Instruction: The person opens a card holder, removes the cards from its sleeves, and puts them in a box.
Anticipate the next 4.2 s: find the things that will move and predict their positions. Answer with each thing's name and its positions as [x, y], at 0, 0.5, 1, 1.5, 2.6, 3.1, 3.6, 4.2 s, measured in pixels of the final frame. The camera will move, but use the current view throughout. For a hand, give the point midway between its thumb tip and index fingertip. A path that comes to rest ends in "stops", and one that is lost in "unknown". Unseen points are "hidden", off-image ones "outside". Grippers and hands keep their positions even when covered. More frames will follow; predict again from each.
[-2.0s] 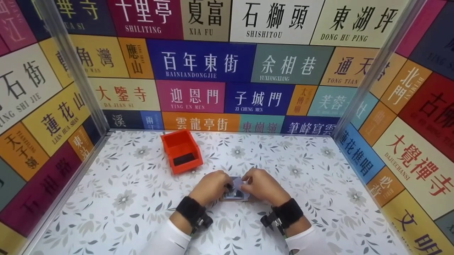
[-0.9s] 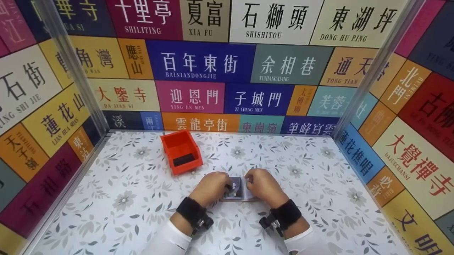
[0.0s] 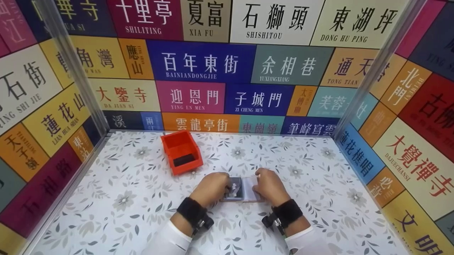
black card with white print: [234, 188] [234, 188] [237, 188] [237, 187] [239, 187] [245, 186] [249, 180] [241, 171]
left hand: [231, 186] [230, 186] [235, 186] [235, 188] [235, 187] [234, 188] [233, 186] [238, 164]
right hand: [260, 178] [258, 180] [257, 180] [249, 177] [247, 179] [253, 179] [257, 173] [252, 168]

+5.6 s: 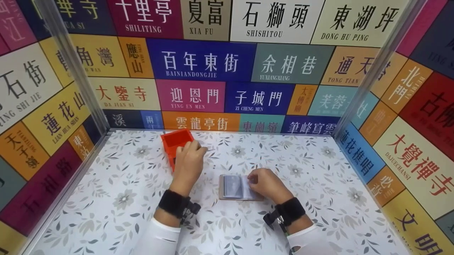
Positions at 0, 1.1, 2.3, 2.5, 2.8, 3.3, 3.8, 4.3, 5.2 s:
left hand: [208, 147] [192, 154] [207, 155] [215, 158] [226, 167] [235, 182] [234, 185] stops

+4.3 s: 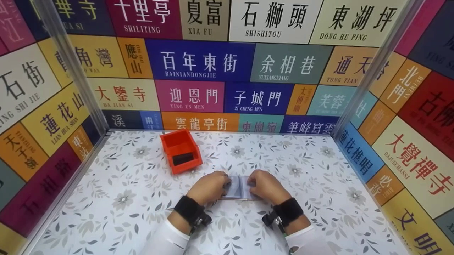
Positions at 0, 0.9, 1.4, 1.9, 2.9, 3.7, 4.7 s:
right hand: [254, 183] [251, 179] [244, 186] [255, 174] [254, 179] [254, 180] [244, 176]

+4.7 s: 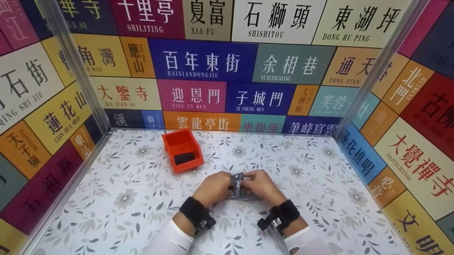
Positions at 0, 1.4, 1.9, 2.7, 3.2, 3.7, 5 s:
black card with white print: [237, 183] [247, 175] [242, 171] [240, 171] [227, 158] hidden [192, 156]
left hand: [236, 187] [234, 186] [237, 168] [241, 167] [230, 155] [204, 147] [193, 156]
right hand: [246, 176] [255, 171] [252, 168] [249, 168] [251, 171] [253, 180] [254, 184]

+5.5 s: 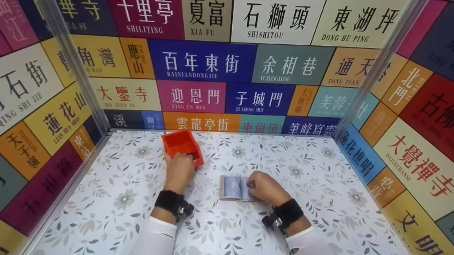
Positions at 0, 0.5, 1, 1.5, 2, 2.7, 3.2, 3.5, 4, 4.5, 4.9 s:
left hand: [198, 158] [211, 158] [231, 179] [233, 186] stops
right hand: [253, 185] [253, 185] [253, 184] [253, 184] [253, 184] [243, 186] [248, 181] [253, 173] [258, 173] [259, 176] [258, 179]

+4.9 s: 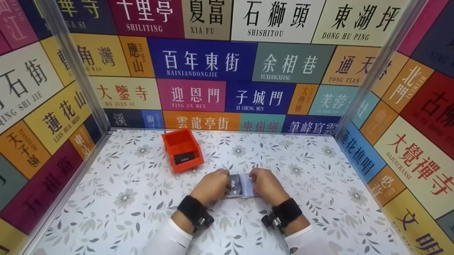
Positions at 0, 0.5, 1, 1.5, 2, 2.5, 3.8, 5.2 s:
black VIP card: [235, 185] [234, 185] [237, 185] [237, 184] [237, 183] [237, 183] [249, 173] [242, 164]
left hand: [231, 185] [232, 184] [233, 184] [233, 182] [234, 184] [233, 185] [233, 184] [242, 162]
right hand: [258, 178] [256, 176] [252, 175] [248, 174] [245, 175] [246, 176] [256, 169] [248, 163]

